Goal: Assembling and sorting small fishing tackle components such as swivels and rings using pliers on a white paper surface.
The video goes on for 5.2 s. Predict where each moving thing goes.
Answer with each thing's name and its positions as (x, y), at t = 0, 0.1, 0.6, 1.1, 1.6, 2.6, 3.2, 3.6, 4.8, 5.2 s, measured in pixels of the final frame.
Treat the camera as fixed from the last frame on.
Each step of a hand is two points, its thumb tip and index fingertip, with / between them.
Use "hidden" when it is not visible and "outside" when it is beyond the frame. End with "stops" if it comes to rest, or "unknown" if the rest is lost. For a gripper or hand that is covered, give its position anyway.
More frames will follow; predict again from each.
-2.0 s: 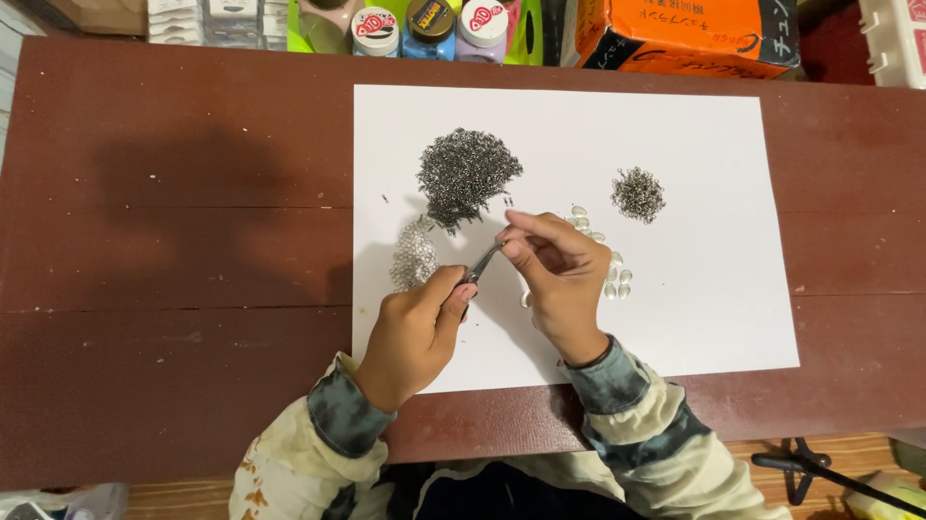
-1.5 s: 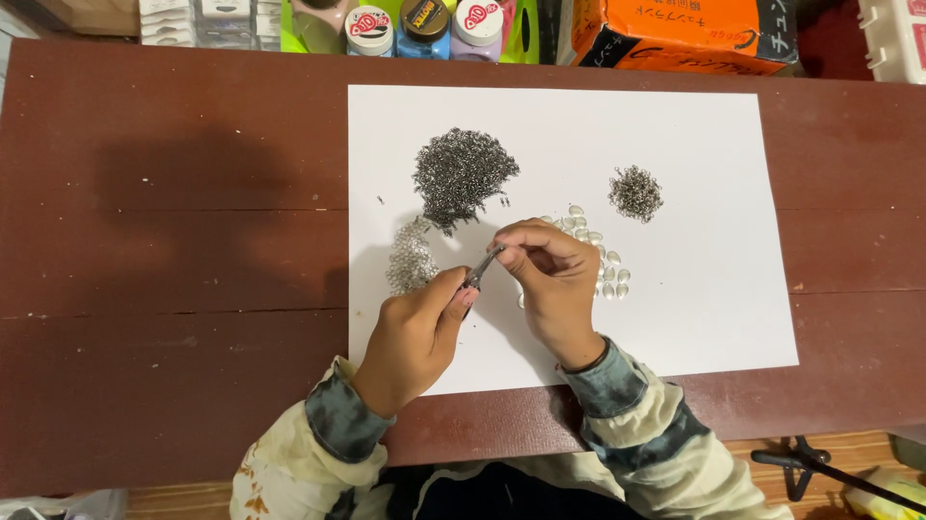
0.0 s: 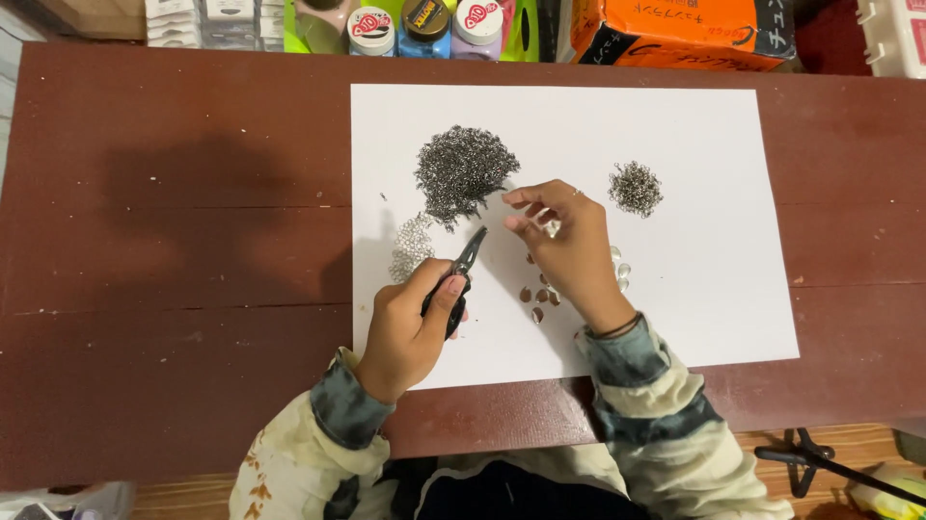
black-handled pliers: (457, 270) (455, 267) (441, 261) (435, 261) (444, 267) (462, 283) (464, 289) (461, 282) (461, 284) (434, 266)
small dark swivel: hidden hidden (507, 190) (501, 190) (483, 211) (492, 238) (499, 248) (502, 253) (497, 248) hidden
small silver split ring: (485, 227) (480, 223) (464, 213) (453, 221) (470, 218) (488, 241) (496, 249) (499, 255) (495, 248) hidden
left hand: (453, 280)/(468, 292) (450, 277)/(465, 290) (435, 270)/(450, 284) (430, 266)/(444, 282) (438, 273)/(454, 288) (455, 291)/(473, 309) (461, 297)/(472, 322) (451, 292)/(453, 277) (456, 291)/(462, 300) (429, 280)/(434, 278)
right hand: (503, 223)/(511, 203) (509, 218)/(508, 202) (512, 196)/(513, 194) (511, 187)/(507, 190) (486, 218)/(487, 207) (494, 237)/(502, 214) (494, 242)/(498, 207) (496, 243)/(502, 189) (495, 243)/(523, 153) (495, 233)/(501, 186)

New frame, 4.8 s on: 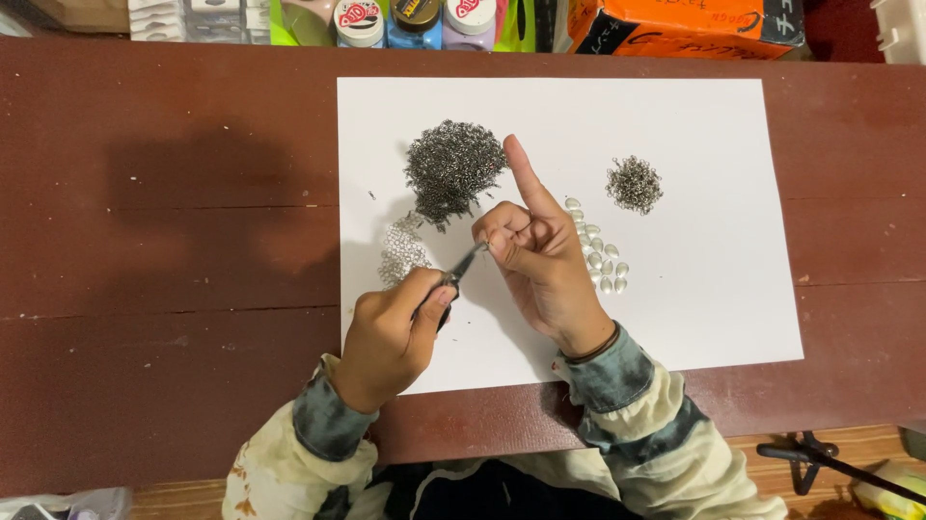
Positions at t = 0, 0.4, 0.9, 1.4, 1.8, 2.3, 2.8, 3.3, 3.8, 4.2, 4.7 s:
black-handled pliers: (451, 280) (423, 262) (398, 252) (393, 251) (394, 250) (393, 250) (397, 251) stops
left hand: (445, 287)/(453, 297) (419, 277)/(425, 274) (387, 267)/(403, 271) (386, 263)/(400, 267) (389, 262)/(400, 268) (388, 262)/(399, 266) (393, 264)/(403, 268) stops
right hand: (485, 238)/(514, 147) (485, 228)/(492, 181) (462, 235)/(456, 240) (456, 242)/(457, 247) (448, 251)/(453, 244) (427, 278)/(432, 275) (442, 279)/(435, 278) (435, 283)/(432, 279) (429, 274)/(429, 276) (436, 272)/(432, 273) (431, 275)/(425, 278)

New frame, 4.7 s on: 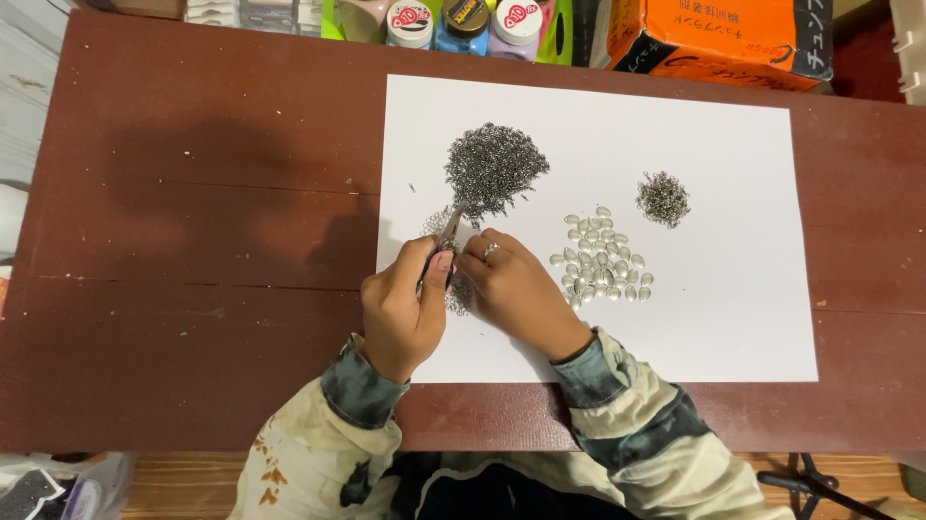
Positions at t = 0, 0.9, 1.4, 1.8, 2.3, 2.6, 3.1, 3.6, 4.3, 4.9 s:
black-handled pliers: (444, 244) (443, 243) (448, 246) (447, 244) (486, 264) (487, 263) (484, 265) stops
small silver split ring: hidden hidden hidden (473, 260) (517, 232) (520, 230) (515, 232) stops
left hand: (438, 256)/(447, 256) (440, 256)/(449, 258) (442, 257)/(453, 260) (440, 257)/(452, 263) (480, 279)/(487, 276) (480, 278)/(487, 276) (474, 277)/(484, 284) (478, 277)/(485, 282) (477, 282)/(484, 289) (477, 283)/(485, 294)
right hand: (465, 267)/(459, 269) (474, 272)/(471, 270) (473, 268)/(469, 268) (478, 261)/(476, 259) (515, 226)/(512, 233) (518, 227)/(517, 234) (519, 230)/(520, 236) (514, 231)/(517, 235) (508, 237)/(508, 232) (505, 248)/(508, 230)

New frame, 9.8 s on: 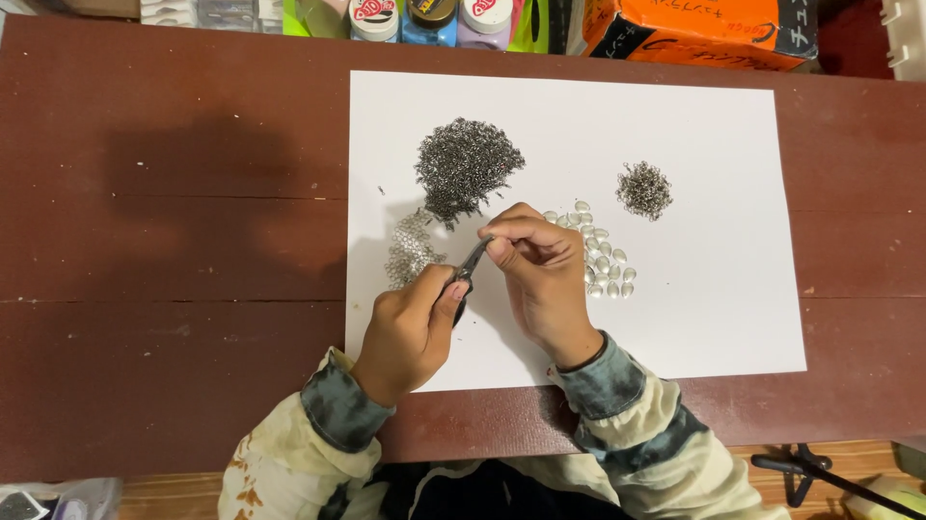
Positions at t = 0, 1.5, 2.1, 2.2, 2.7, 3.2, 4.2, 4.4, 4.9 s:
black-handled pliers: (463, 273) (466, 276) (467, 278) (465, 274) (464, 282) (463, 280) (457, 289) stops
small silver split ring: (488, 238) (496, 238) (502, 245) stops
left hand: (455, 285)/(463, 295) (456, 286)/(465, 305) (459, 288)/(465, 288) (457, 283)/(461, 272) (453, 292)/(453, 288) (457, 293)/(458, 292) (445, 298)/(449, 311) stops
right hand: (482, 239)/(482, 229) (500, 234)/(514, 199) (500, 236)/(518, 163) (503, 236)/(521, 162) (501, 240)/(526, 156) (501, 240)/(530, 155) (496, 241)/(519, 153) stops

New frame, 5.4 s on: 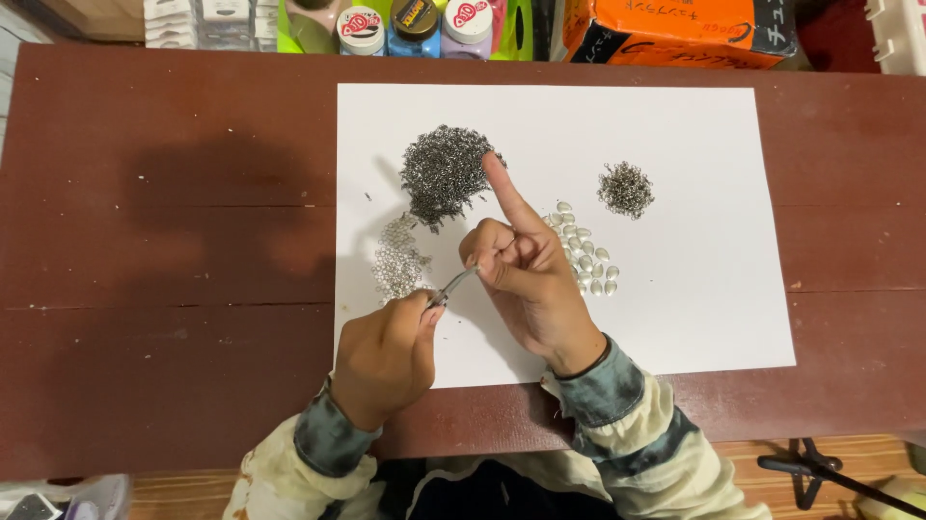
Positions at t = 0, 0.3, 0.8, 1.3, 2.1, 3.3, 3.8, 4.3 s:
black-handled pliers: (438, 298) (455, 294) (626, 219) (627, 168) (368, 215) (442, 262) (463, 267) (464, 270)
small silver split ring: (476, 266) (492, 258) (643, 214) hidden hidden hidden hidden hidden
left hand: (436, 305)/(432, 298) (448, 312)/(449, 301) (663, 234)/(654, 214) (649, 182)/(644, 169) (382, 211)/(391, 208) (444, 271)/(457, 257) (458, 285)/(473, 267) (457, 285)/(472, 269)
right hand: (472, 262)/(494, 162) (498, 257)/(539, 156) (642, 222)/(730, 130) (671, 188)/(714, 119) (449, 271)/(440, 260) (483, 220)/(487, 220) (494, 223)/(501, 222) (496, 224)/(500, 226)

